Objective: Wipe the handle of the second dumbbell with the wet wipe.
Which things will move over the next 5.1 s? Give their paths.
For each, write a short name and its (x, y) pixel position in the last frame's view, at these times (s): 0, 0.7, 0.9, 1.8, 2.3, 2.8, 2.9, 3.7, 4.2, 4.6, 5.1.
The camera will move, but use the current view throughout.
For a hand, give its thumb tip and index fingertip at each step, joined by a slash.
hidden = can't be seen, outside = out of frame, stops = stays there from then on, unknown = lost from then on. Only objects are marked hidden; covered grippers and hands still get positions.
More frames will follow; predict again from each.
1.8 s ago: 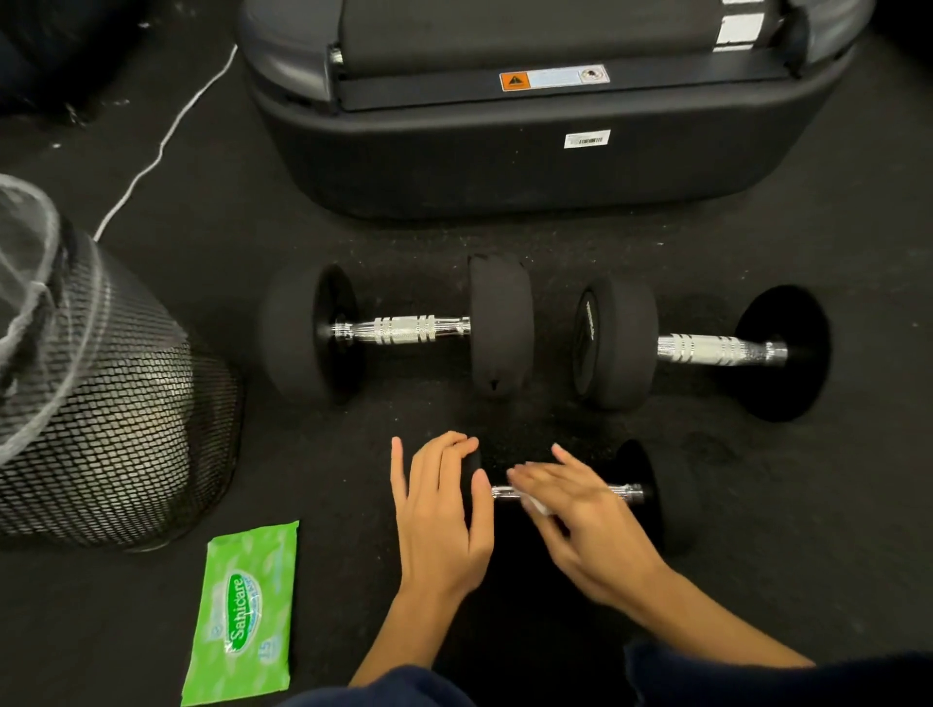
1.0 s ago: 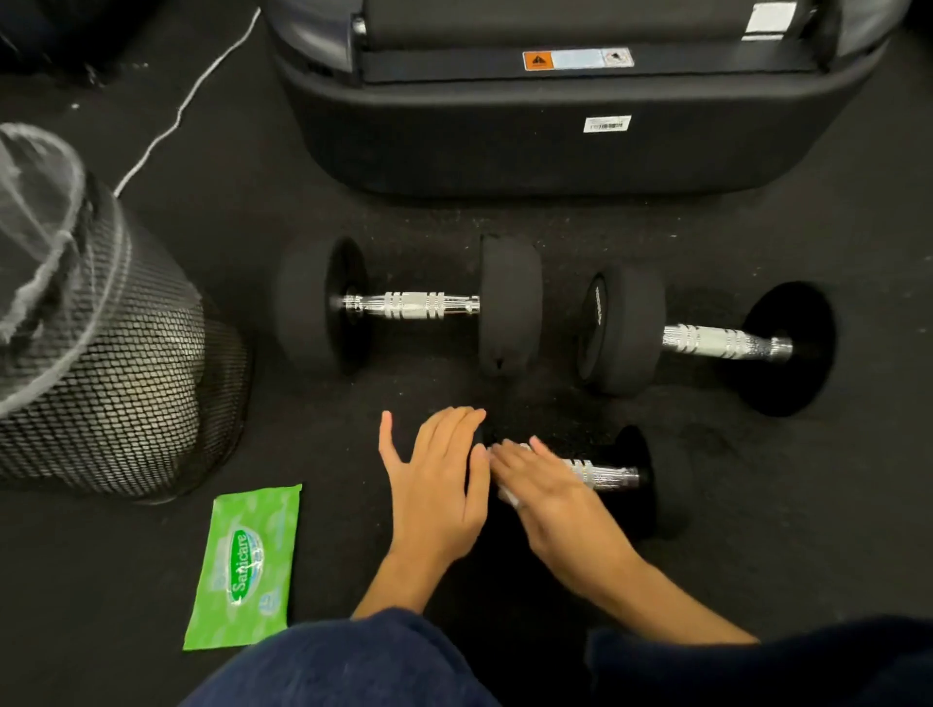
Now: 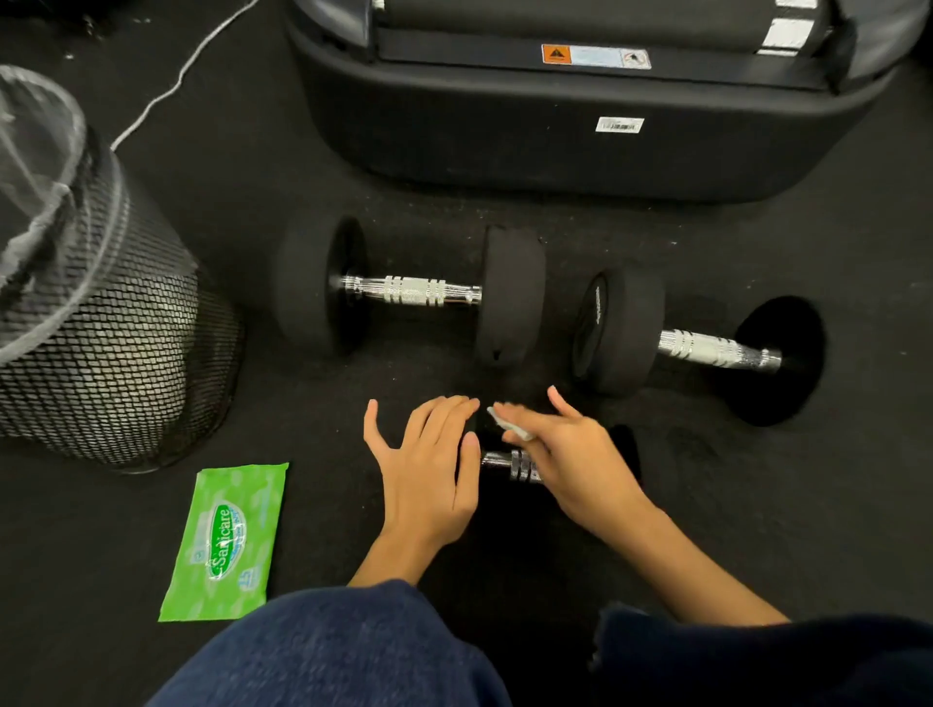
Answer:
white wet wipe: (509, 424) (511, 456) (508, 479) (519, 483) (498, 470) (503, 466) (492, 471) (500, 479) (491, 473) (493, 506) (489, 490)
small black dumbbell with chrome handle: (547, 468) (546, 471) (547, 471) (550, 462) (551, 439) (553, 440) (551, 440) (554, 453) (549, 479) stops
left hand: (470, 431)/(478, 403) (465, 439)/(474, 403) (465, 437)/(474, 403) (465, 414)/(476, 393) (468, 371)/(480, 374) (467, 374)/(479, 376) (467, 372)/(479, 374) (469, 396)/(479, 386) (466, 447)/(472, 414) (466, 453)/(473, 416) (465, 458)/(472, 420)
right hand: (520, 436)/(495, 398) (508, 463)/(486, 442) (504, 482)/(481, 453) (523, 489)/(500, 449) (508, 481)/(492, 437) (517, 470)/(493, 426) (502, 474)/(483, 429) (508, 484)/(487, 444) (499, 471)/(478, 452) (502, 516)/(476, 477) (497, 503)/(474, 476)

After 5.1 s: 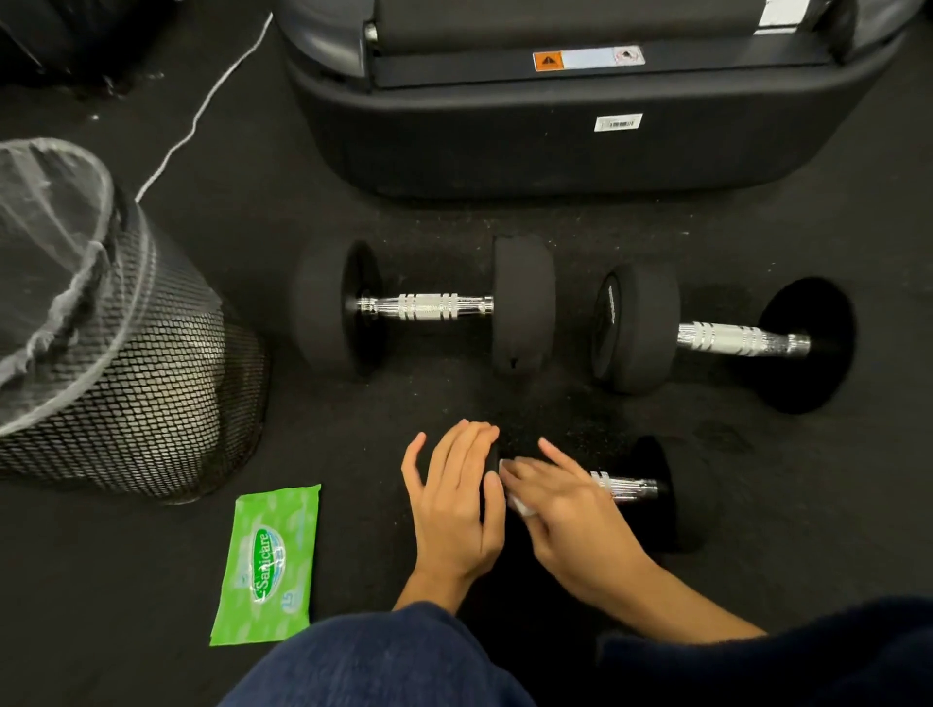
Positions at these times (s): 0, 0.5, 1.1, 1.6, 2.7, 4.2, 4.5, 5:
white wet wipe: (518, 499) (534, 508) (541, 495) (619, 454) (634, 471) (641, 456) (640, 456) (626, 485)
left hand: (491, 468)/(495, 430) (489, 459)/(494, 424) (490, 454)/(496, 420) (630, 481)/(637, 413) (615, 515)/(633, 474) (621, 491)/(628, 462) (614, 471)/(634, 456) (598, 506)/(632, 479)
right hand: (526, 511)/(501, 485) (537, 514)/(516, 465) (541, 512)/(521, 463) (608, 451)/(599, 423) (672, 450)/(687, 410) (677, 448)/(682, 412) stops

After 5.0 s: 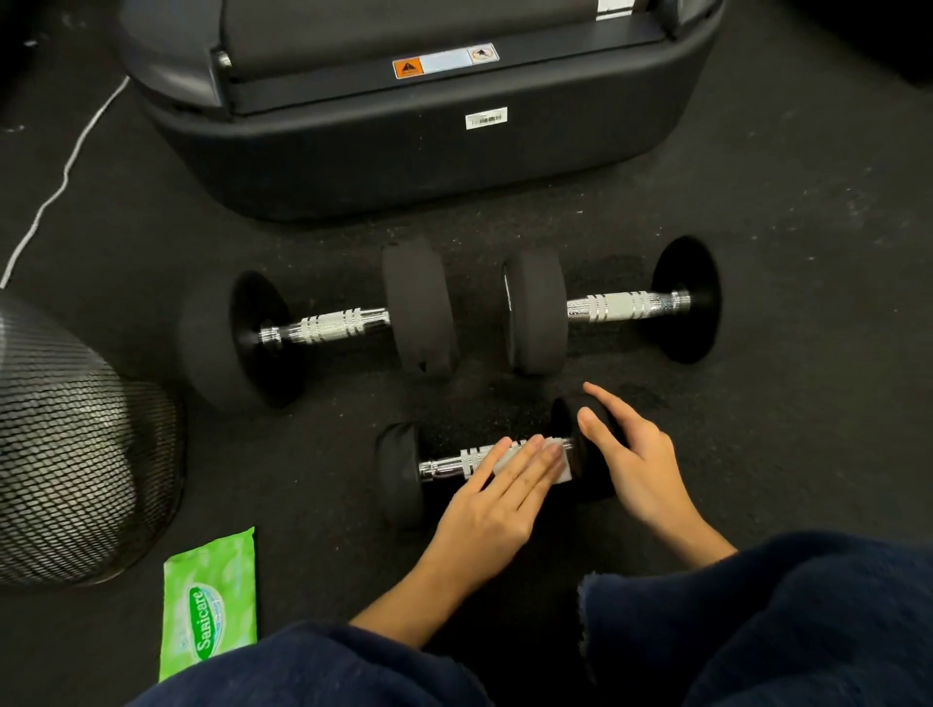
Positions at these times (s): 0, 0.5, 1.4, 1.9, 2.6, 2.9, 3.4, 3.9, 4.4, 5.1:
white wet wipe: (547, 462) (527, 473) (525, 439) (532, 442) (554, 433) (558, 436) (554, 446) (552, 428) (558, 437) (538, 435)
left hand: (524, 487)/(552, 455) (495, 502)/(525, 461) (495, 456)/(532, 410) (507, 449)/(536, 422) (523, 459)/(563, 399) (535, 455)/(565, 409) (538, 496)/(556, 458) (544, 475)/(547, 417) (543, 483)/(552, 442) (508, 495)/(519, 433)

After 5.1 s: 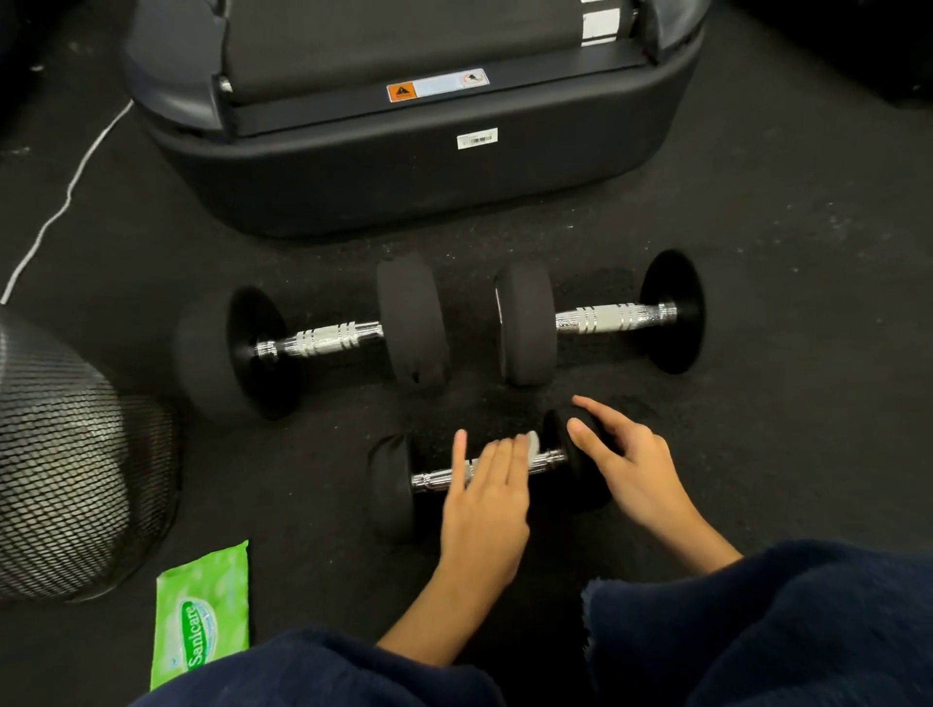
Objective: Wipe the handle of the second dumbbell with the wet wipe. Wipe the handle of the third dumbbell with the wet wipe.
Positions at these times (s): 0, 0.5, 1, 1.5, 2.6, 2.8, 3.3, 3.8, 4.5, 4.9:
white wet wipe: (529, 445) (553, 460) (546, 461) (503, 452) (650, 271) (580, 278) (562, 320) (558, 306) (566, 327) (571, 327)
small black dumbbell with chrome handle: (485, 472) (490, 494) (484, 479) (486, 474) stops
left hand: (500, 505)/(511, 443) (532, 486)/(547, 455) (528, 501)/(540, 456) (476, 454)/(497, 433) (517, 241)/(523, 224) (563, 267)/(551, 229) (565, 312)/(556, 260) (554, 318)/(559, 244) (557, 319)/(559, 244) (564, 319)/(560, 240)
right hand: (572, 423)/(574, 391) (586, 484)/(594, 431) (574, 445)/(576, 402) (564, 430)/(568, 398) (659, 271)/(642, 287) (582, 287)/(565, 275) (572, 336)/(549, 315) (567, 310)/(552, 315) (553, 314)/(548, 301) (562, 336)/(553, 299)

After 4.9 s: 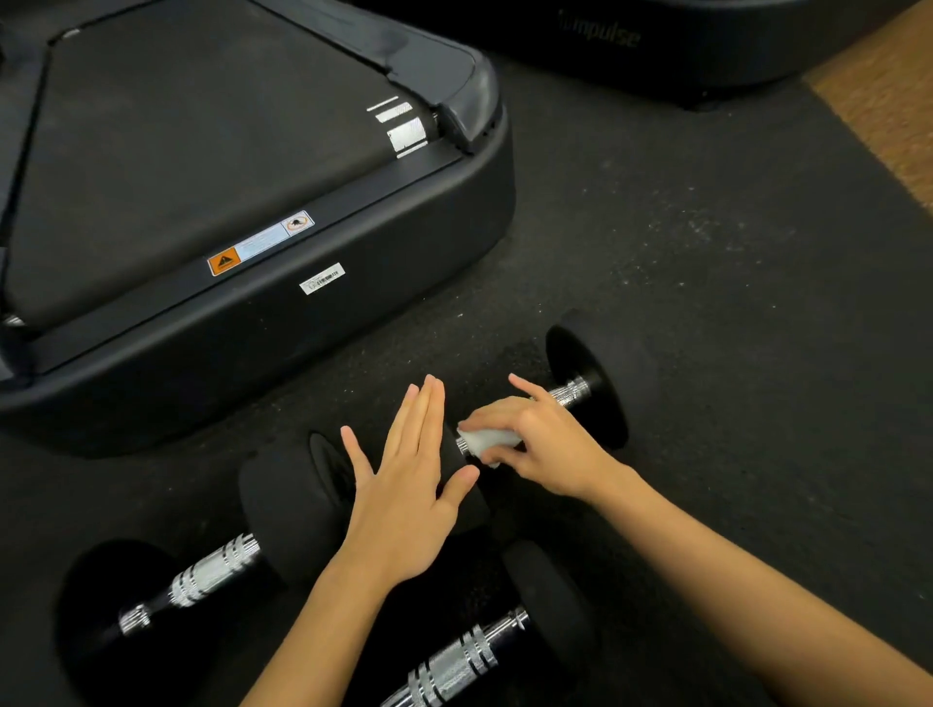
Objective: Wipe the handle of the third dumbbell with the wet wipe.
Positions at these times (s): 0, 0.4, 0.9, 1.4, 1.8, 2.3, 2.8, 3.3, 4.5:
white wet wipe: (488, 442) (473, 432) (469, 439) (470, 447) (473, 452) (482, 443) (468, 443) (477, 451) (475, 447)
left hand: (471, 455)/(432, 374) (466, 462)/(429, 405) (465, 463)/(429, 406) (467, 461)/(430, 402) (469, 464)/(431, 403) (469, 467)/(432, 405) (474, 475)/(435, 411) (472, 470)/(437, 408) (469, 464)/(433, 396)
right hand: (484, 456)/(459, 418) (454, 418)/(459, 424) (467, 418)/(471, 431) (493, 452)/(464, 432) (493, 451)/(465, 429) (491, 432)/(475, 419) (459, 421)/(467, 424) (494, 460)/(465, 427) (472, 451)/(449, 413)

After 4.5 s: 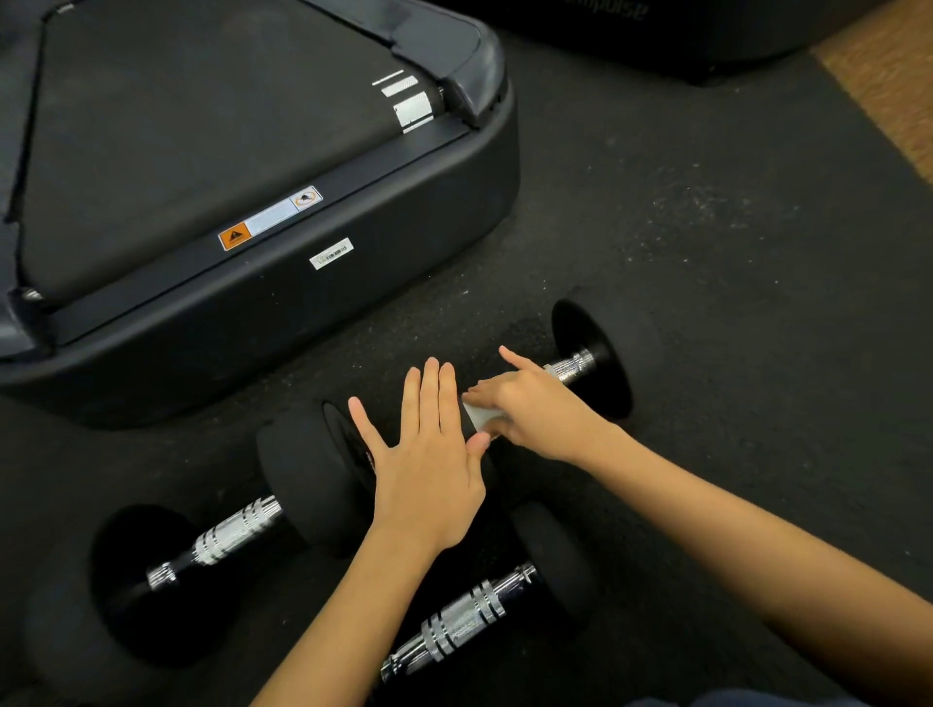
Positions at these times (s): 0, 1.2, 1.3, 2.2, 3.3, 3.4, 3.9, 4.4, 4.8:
white wet wipe: (483, 417) (479, 421) (493, 428) (481, 420) (529, 426) (545, 420) (573, 360) (540, 364) (542, 369)
left hand: (478, 428)/(443, 365) (474, 422)/(440, 357) (474, 423)/(439, 358) (474, 420)/(438, 355) (478, 422)/(445, 353) (483, 382)/(467, 356) (576, 359)/(574, 359) (559, 396)/(566, 362) (566, 390)/(560, 354)
right hand: (480, 420)/(457, 384) (499, 427)/(471, 399) (518, 428)/(482, 404) (504, 423)/(473, 395) (531, 409)/(518, 402) (549, 402)/(540, 399) (590, 391)/(572, 364) (593, 339)/(598, 289) (593, 336)/(597, 290)

